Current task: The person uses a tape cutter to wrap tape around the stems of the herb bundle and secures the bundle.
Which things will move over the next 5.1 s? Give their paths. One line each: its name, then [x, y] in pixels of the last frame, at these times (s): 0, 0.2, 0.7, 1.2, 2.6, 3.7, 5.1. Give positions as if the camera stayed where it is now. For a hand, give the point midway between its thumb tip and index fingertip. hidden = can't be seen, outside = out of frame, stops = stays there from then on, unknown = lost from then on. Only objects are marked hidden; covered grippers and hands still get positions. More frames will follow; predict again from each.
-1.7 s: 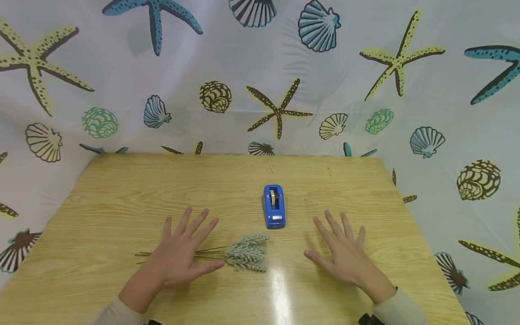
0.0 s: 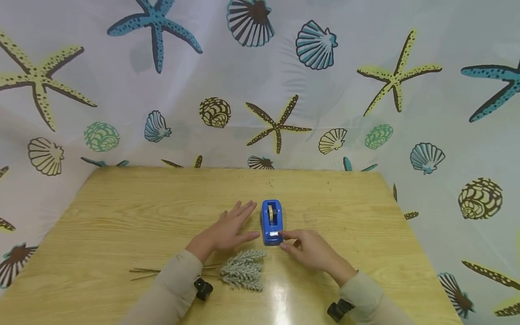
strip of clear tape: hidden hidden [273, 228] [272, 228] [273, 232] [275, 238] [276, 249]
left hand: [245, 212] [250, 214] [255, 215] stops
right hand: [264, 230] [262, 227] [260, 225] [257, 225] [259, 231] [262, 238] [263, 249]

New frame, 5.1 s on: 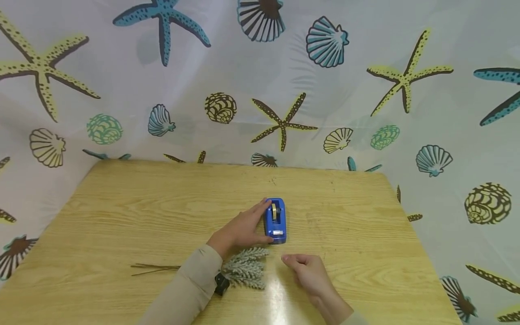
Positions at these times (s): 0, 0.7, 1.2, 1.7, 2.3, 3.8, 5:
dried herb bundle: [223, 268] [223, 268] [223, 268] [223, 268] [220, 267] [231, 267] [268, 264]
left hand: [258, 213] [259, 213] [259, 214] [256, 212] [189, 255] [191, 258] [228, 254]
right hand: [266, 247] [266, 254] [263, 260] [264, 261] [262, 262] [267, 258] [267, 249]

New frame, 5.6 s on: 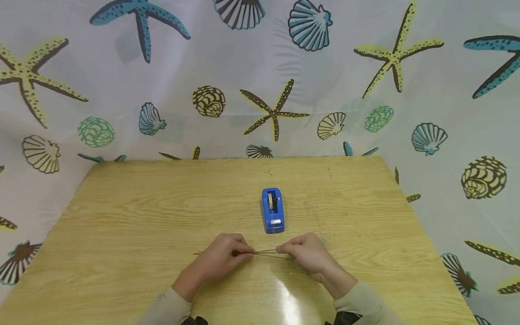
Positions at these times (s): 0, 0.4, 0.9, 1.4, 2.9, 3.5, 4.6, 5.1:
dried herb bundle: [280, 254] [287, 248] [292, 246] stops
left hand: [241, 245] [250, 241] [255, 240] stops

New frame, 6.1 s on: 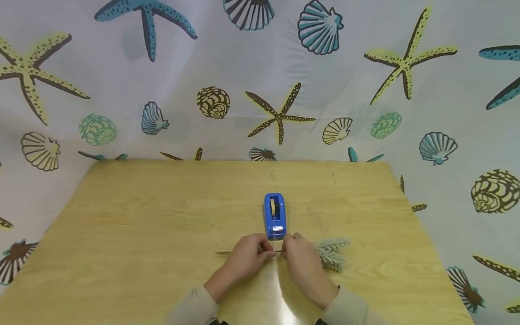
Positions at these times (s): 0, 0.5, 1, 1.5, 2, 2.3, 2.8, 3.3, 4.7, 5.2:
dried herb bundle: [296, 252] [296, 252] [296, 249] [296, 250] [296, 248] [295, 247] [296, 246] [296, 244] [295, 240] [295, 240]

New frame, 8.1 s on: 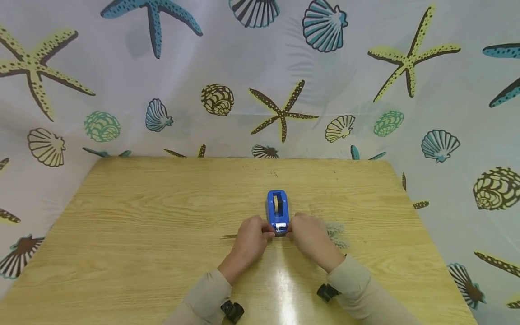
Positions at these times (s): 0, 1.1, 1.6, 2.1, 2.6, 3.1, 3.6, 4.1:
left hand: [260, 227] [258, 227] [256, 226] [257, 225] [258, 200] [258, 198] stops
right hand: [272, 228] [273, 227] [273, 226] [269, 225] [265, 223] [262, 225] [265, 226] [266, 235]

